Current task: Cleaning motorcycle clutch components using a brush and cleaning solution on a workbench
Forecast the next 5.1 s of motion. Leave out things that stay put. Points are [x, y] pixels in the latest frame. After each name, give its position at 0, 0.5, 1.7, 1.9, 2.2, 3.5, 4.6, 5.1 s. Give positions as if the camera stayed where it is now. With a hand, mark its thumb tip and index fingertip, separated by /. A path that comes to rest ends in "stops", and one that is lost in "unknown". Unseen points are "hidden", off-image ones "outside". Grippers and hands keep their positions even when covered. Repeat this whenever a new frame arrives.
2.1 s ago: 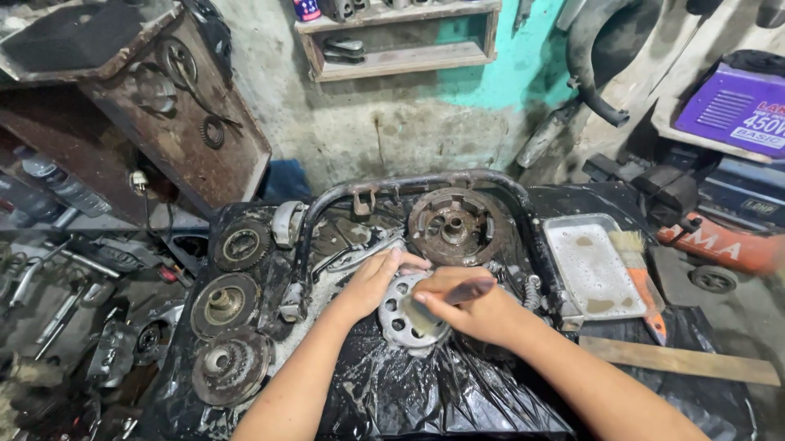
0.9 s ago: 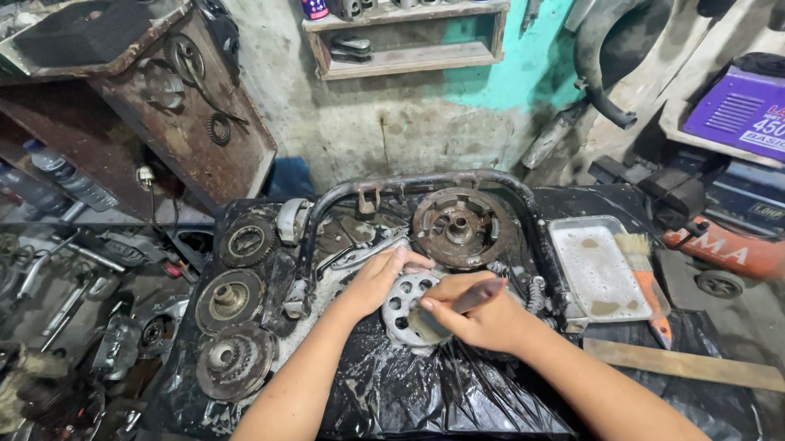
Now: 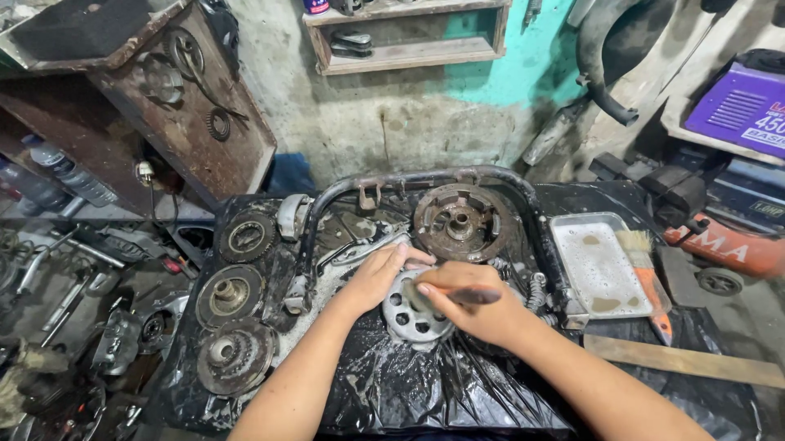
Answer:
right hand: [423, 291]/[412, 290] [427, 292]/[418, 292] [422, 296]/[412, 292] [428, 284]/[420, 274] [423, 295]/[415, 287] [425, 293]/[416, 289] [423, 291]/[415, 291] [436, 290]/[437, 301]

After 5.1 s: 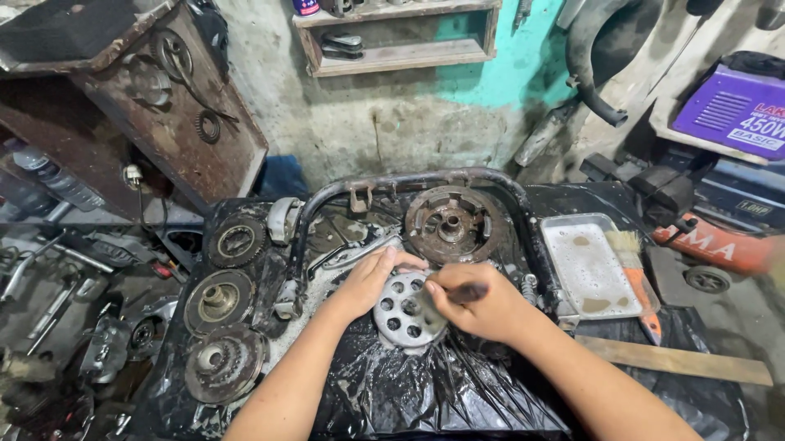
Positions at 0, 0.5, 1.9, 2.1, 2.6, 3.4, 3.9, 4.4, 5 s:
orange-handled paintbrush: [454, 295] [453, 299] [450, 305] [457, 293] [444, 300] [451, 294] [449, 295] [452, 292] [467, 278]
left hand: [390, 248]/[425, 266] [392, 248]/[426, 264] [393, 249]/[426, 266] [392, 248]/[425, 265] [391, 247]/[425, 262] [390, 246]/[425, 264] [388, 246]/[425, 263] [389, 246]/[423, 261] [414, 336]/[422, 274]
right hand: [426, 292]/[428, 303] [417, 295]/[406, 298] [422, 295]/[419, 302] [426, 284]/[417, 292] [415, 293]/[406, 289] [422, 284]/[413, 282] [416, 285]/[407, 282] [417, 284]/[409, 278] [439, 262]/[430, 262]

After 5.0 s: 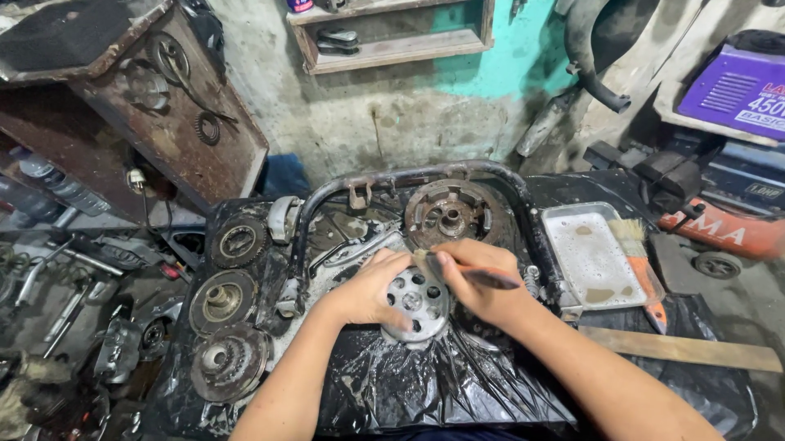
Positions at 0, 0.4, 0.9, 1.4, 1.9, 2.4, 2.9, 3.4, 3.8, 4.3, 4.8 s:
orange-handled paintbrush: [466, 272] [461, 274] [454, 285] [575, 194] [622, 201] [614, 200] [600, 191] [442, 274] [434, 258] [444, 247] [430, 263]
left hand: [415, 331]/[422, 268] [409, 359]/[429, 265] [409, 352]/[426, 248] [421, 353]/[427, 246] [422, 351]/[431, 243] [421, 352]/[432, 245] [421, 343]/[427, 240] [355, 243]/[416, 232] [383, 246]/[432, 241] stops
right hand: [438, 256]/[429, 257] [433, 263]/[435, 282] [427, 279]/[421, 291] [550, 178]/[553, 201] [595, 199]/[621, 223] [589, 204]/[618, 227] [579, 166]/[575, 171] [415, 289]/[415, 263] [407, 288]/[417, 282] [435, 268]/[447, 269] [418, 283]/[432, 281]

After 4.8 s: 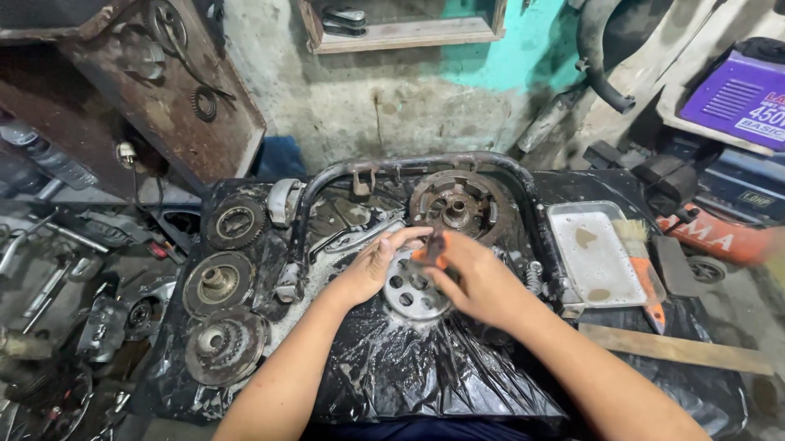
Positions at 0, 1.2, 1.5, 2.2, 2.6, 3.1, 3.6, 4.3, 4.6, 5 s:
round silver clutch plate with holes: [417, 284] [422, 280] [420, 262] [416, 247] [417, 246] [406, 242] [402, 236] [412, 258] stops
orange-handled paintbrush: [435, 254] [454, 246] [438, 290] [445, 294] [467, 281] [475, 273] [494, 265] [622, 207] [625, 213] [585, 207]
left hand: [389, 236]/[433, 232] [421, 332]/[427, 230] [427, 302]/[423, 226] [423, 273]/[411, 224] [424, 269]/[422, 237] [422, 261]/[402, 231] [428, 263]/[385, 220] [387, 268]/[427, 214] [391, 270]/[430, 217] [392, 245]/[431, 210]
right hand: [423, 273]/[437, 271] [445, 257]/[445, 242] [426, 301]/[418, 284] [432, 286]/[426, 277] [441, 270]/[439, 256] [457, 256]/[453, 237] [466, 261]/[467, 240] [610, 236]/[619, 239] [610, 236]/[620, 240] [533, 210]/[543, 195]

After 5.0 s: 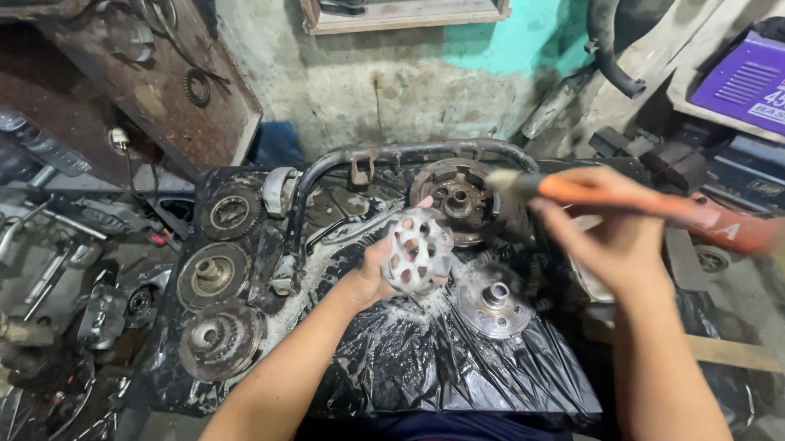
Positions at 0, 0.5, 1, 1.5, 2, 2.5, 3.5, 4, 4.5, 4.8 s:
orange-handled paintbrush: [595, 200] [451, 297] [454, 314] [458, 307] [469, 289] [492, 245] [620, 204] [579, 214] [441, 311] [461, 289]
left hand: [390, 238]/[432, 201] [381, 239]/[424, 242] [389, 249]/[430, 239] [381, 287]/[422, 236] [396, 273]/[422, 232] [396, 284]/[430, 236] [397, 270]/[428, 227] [394, 239]/[419, 234] [364, 215]/[415, 218] [365, 243]/[412, 224]
right hand: [539, 202]/[550, 186] [425, 285]/[425, 272] [420, 298]/[418, 287] [430, 297]/[411, 286] [446, 272]/[440, 249] [451, 263]/[457, 259] [599, 214]/[618, 221] [543, 210]/[539, 183] [423, 295]/[408, 280] [438, 269]/[432, 250]

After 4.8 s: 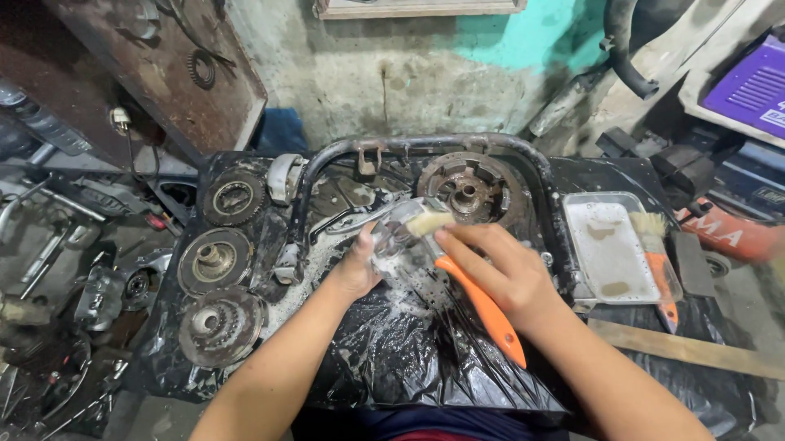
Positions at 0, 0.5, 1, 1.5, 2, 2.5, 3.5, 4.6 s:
round silver clutch plate with holes: [411, 240] [405, 237] [412, 244] [408, 246] [403, 239] [414, 243] [416, 249] [417, 265]
orange-handled paintbrush: [469, 284] [468, 296] [472, 284] [450, 303] [458, 303] [469, 282] [465, 298] [461, 283]
left hand: [370, 234]/[418, 217] [377, 264]/[412, 224] [378, 285]/[432, 214] [375, 280]/[431, 212] [375, 248]/[417, 198] [390, 235]/[423, 207] [382, 227]/[428, 222] [396, 216]/[435, 240]
right hand: [446, 263]/[441, 244] [443, 274]/[436, 260] [425, 284]/[414, 269] [427, 290]/[420, 272] [432, 294]/[419, 273] [448, 268]/[439, 249] [449, 274]/[436, 259] [439, 267]/[434, 240]

